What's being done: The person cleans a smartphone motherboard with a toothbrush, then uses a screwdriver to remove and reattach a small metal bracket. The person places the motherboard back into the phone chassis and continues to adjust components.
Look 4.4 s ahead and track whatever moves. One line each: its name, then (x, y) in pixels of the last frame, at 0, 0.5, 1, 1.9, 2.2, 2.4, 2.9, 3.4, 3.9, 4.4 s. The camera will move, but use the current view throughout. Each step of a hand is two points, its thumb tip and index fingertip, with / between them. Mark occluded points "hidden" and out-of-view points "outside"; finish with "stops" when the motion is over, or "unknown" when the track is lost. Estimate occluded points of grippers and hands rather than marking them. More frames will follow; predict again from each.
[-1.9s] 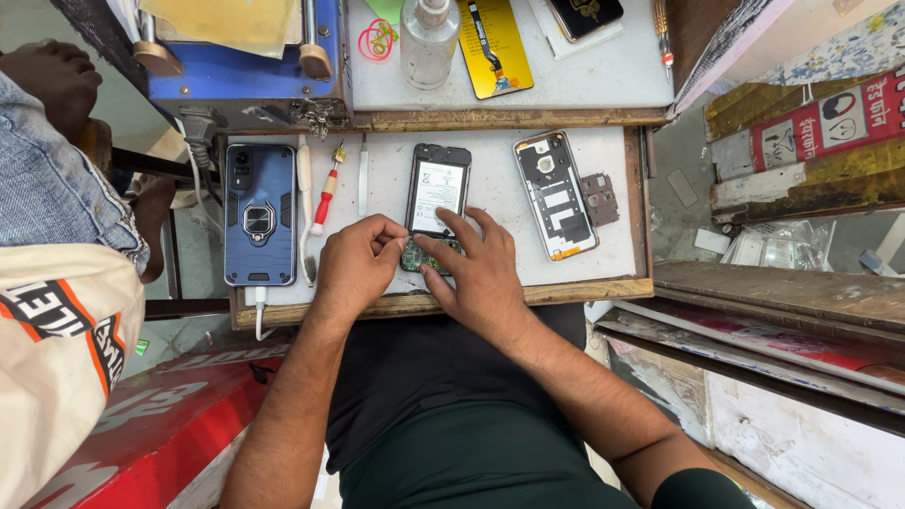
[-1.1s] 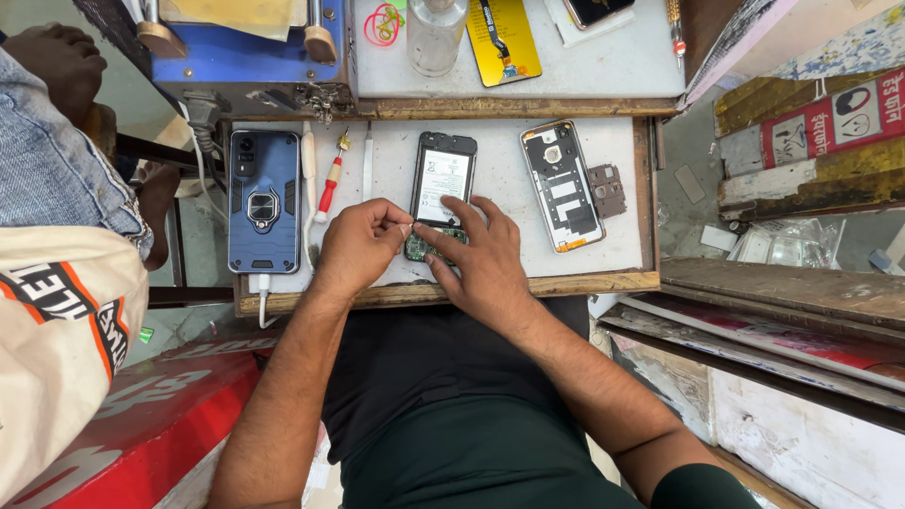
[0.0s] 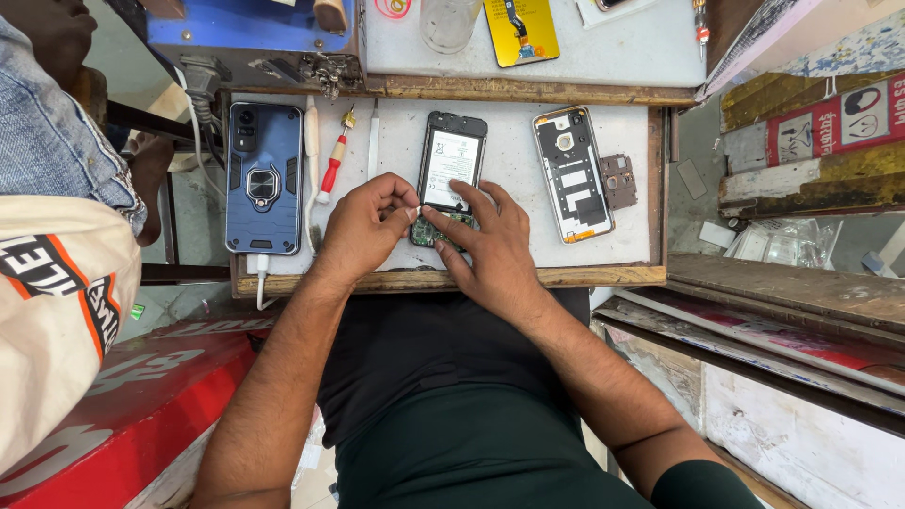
small metal bracket: (419, 211) (422, 211) (419, 210) (408, 209) (408, 207) (410, 210) (411, 212) (413, 210) (399, 204) (402, 203)
left hand: (415, 212)/(415, 207) (419, 211)/(418, 206) (419, 214)/(416, 205) (401, 211)/(409, 201) (398, 209)/(406, 199) (397, 211)/(406, 199) (399, 215)/(407, 203) (401, 214)/(411, 202) (399, 207)/(400, 185) (402, 209)/(402, 188)
right hand: (439, 248)/(426, 215) (444, 245)/(433, 214) (460, 235)/(450, 206) (456, 231)/(457, 226) (434, 179)/(438, 172) (390, 114)/(393, 106) (345, 20)/(359, 40) (345, 22)/(367, 50) (402, 76)/(414, 108) (361, 18)/(361, 28)

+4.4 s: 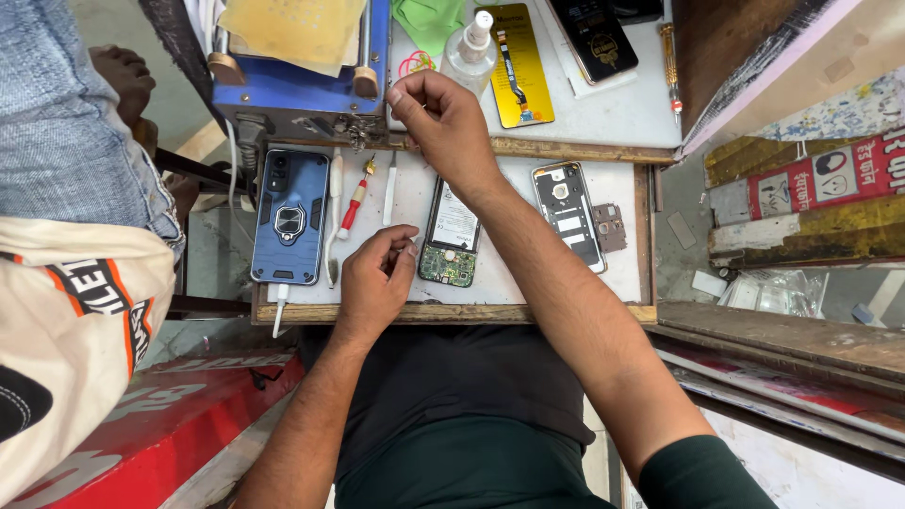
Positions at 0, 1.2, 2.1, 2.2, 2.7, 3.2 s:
white toothbrush: (335, 216) (335, 216) (334, 202) (333, 201) (343, 222) (376, 246)
left hand: (412, 248)/(413, 229) (409, 247)/(409, 227) (351, 214)/(336, 200) (345, 209)/(326, 194) (339, 240)/(329, 234) (362, 245)/(383, 218)
right hand: (388, 86)/(387, 94) (456, 176)/(454, 171) (456, 284)/(452, 249) (450, 294)/(447, 250) (468, 281)/(456, 250) (458, 276)/(453, 248)

